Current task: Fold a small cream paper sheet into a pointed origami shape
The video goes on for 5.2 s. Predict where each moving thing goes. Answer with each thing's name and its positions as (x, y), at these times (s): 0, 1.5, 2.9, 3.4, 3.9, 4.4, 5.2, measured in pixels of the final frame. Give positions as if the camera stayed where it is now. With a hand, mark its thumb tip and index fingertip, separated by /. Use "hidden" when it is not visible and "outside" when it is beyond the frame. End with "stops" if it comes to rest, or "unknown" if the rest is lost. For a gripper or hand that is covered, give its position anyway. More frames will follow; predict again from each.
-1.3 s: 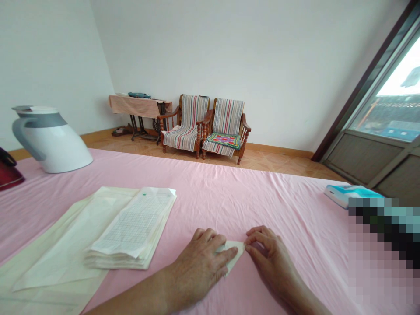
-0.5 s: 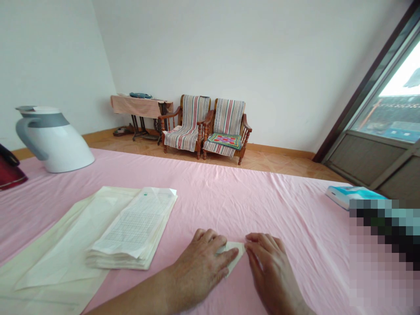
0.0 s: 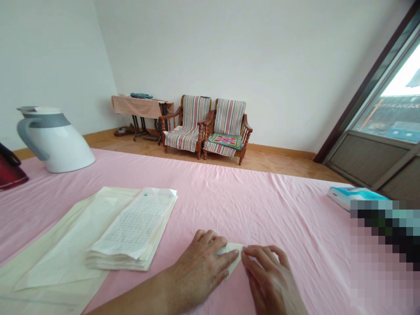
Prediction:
left hand: (233, 270)/(241, 255) (211, 278)/(216, 253) (207, 245)/(207, 252) (205, 244)/(206, 249) (206, 241)/(206, 250) (208, 262)/(214, 262) (205, 262)/(216, 257)
right hand: (253, 266)/(240, 262) (234, 282)/(236, 256) (235, 280)/(236, 257) (235, 280)/(236, 257) (234, 279)/(236, 256) (235, 279)/(234, 260) (236, 275)/(239, 251)

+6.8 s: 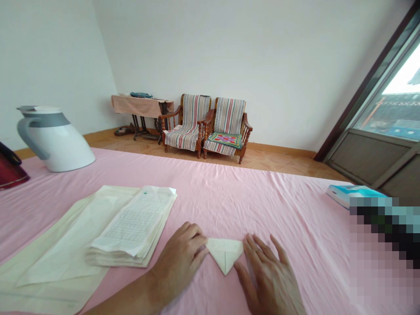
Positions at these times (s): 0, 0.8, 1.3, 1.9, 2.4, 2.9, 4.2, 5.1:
small folded cream paper: (225, 253) (225, 253) (224, 249) (227, 230) (224, 226) (224, 227) (223, 230) (231, 247)
left hand: (206, 248)/(210, 252) (205, 245)/(205, 248) (208, 236)/(214, 242) (212, 239)/(213, 219) (226, 221)/(222, 211) (225, 224)/(222, 213) (224, 233)/(226, 225) (217, 244)/(231, 237)
right hand: (241, 260)/(240, 241) (246, 250)/(242, 235) (247, 250)/(245, 257) (247, 250)/(246, 259) (231, 239)/(231, 250) (229, 244)/(230, 256) (227, 240)/(229, 243) (242, 245)/(234, 238)

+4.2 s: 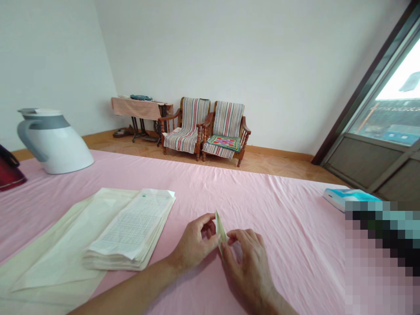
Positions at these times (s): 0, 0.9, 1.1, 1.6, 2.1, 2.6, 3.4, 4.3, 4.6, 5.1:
small folded cream paper: (221, 233) (228, 250) stops
left hand: (222, 236)/(224, 228) (215, 248)/(229, 240) (217, 250)/(231, 247) (223, 250)/(230, 251) (231, 265)/(229, 266) (229, 263)/(227, 269) (227, 269)/(231, 267) (227, 272)/(230, 271) (229, 272)/(230, 270) (214, 278)/(232, 266)
right hand: (225, 243)/(227, 246) (240, 248)/(232, 241) (241, 250)/(231, 244) (244, 255)/(232, 252) (242, 263)/(236, 270) (239, 268)/(231, 278) (242, 265)/(238, 278) (247, 249)/(236, 237) (238, 259)/(230, 248) (242, 267)/(237, 242)

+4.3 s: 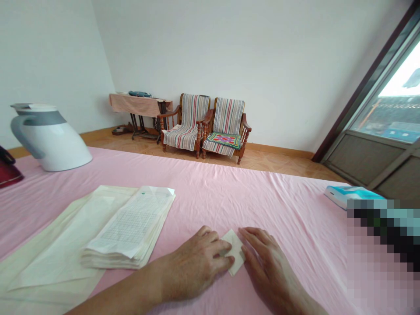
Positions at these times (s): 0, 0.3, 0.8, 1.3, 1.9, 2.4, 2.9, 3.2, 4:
small folded cream paper: (234, 250) (231, 249) (232, 250) (233, 252) (232, 251) (231, 255) (231, 255) (231, 255) (229, 258)
left hand: (229, 271)/(231, 269) (230, 270)/(231, 268) (214, 277)/(233, 264) (224, 269)/(230, 261) (226, 255)/(224, 259) (220, 252)/(219, 261) (217, 248)/(215, 253) (216, 246)/(215, 252) (216, 252)/(217, 255)
right hand: (248, 247)/(237, 235) (239, 257)/(231, 246) (243, 265)/(238, 240) (245, 268)/(238, 256) (243, 267)/(235, 256) (245, 258)/(239, 260) (246, 250)/(245, 259) (244, 246)/(245, 256) (243, 252)/(242, 261)

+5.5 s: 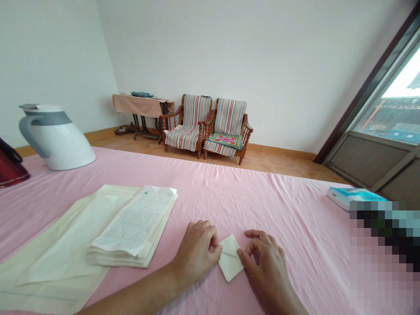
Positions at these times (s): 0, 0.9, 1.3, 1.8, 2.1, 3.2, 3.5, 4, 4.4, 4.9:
small folded cream paper: (230, 257) (232, 257) (232, 257) (231, 257) (231, 257) (230, 256) (223, 257) (228, 256) (231, 257) (231, 246)
left hand: (215, 247)/(215, 250) (233, 256)/(235, 253) (229, 262)/(235, 253) (221, 263)/(225, 251) (216, 267)/(220, 254) (214, 255)/(214, 264) (213, 251)/(214, 262) (203, 249)/(213, 258) (222, 255)/(217, 252) (219, 249)/(221, 260)
right hand: (243, 250)/(245, 261) (244, 248)/(247, 257) (248, 264)/(236, 252) (243, 268)/(239, 254) (247, 268)/(242, 255) (243, 264)/(240, 246) (228, 273)/(223, 247) (234, 271)/(232, 254) (246, 268)/(239, 258) (250, 269)/(237, 251)

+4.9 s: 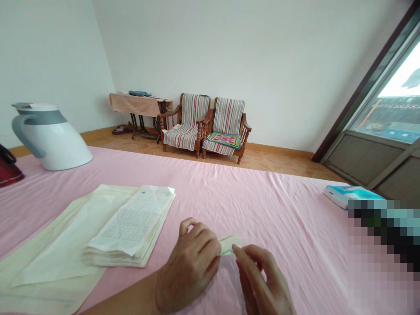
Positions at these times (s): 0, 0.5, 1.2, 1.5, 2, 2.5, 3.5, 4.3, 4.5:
small folded cream paper: (229, 245) (235, 254) (226, 257) (226, 258) (224, 250) (225, 251) (224, 250) stops
left hand: (217, 248)/(219, 258) (220, 250)/(221, 260) (217, 252)/(217, 261) (217, 259)/(218, 266) (215, 260)/(210, 265) (213, 252)/(207, 259) (211, 254)/(213, 251) (223, 262)/(229, 253) (223, 264)/(229, 253)
right hand: (248, 267)/(235, 250) (255, 261)/(240, 253) (241, 263)/(233, 266) (241, 266)/(230, 265) (239, 260)/(235, 263) (239, 251)/(241, 262) (237, 250)/(240, 261) (236, 270)/(228, 254) (231, 271)/(229, 254)

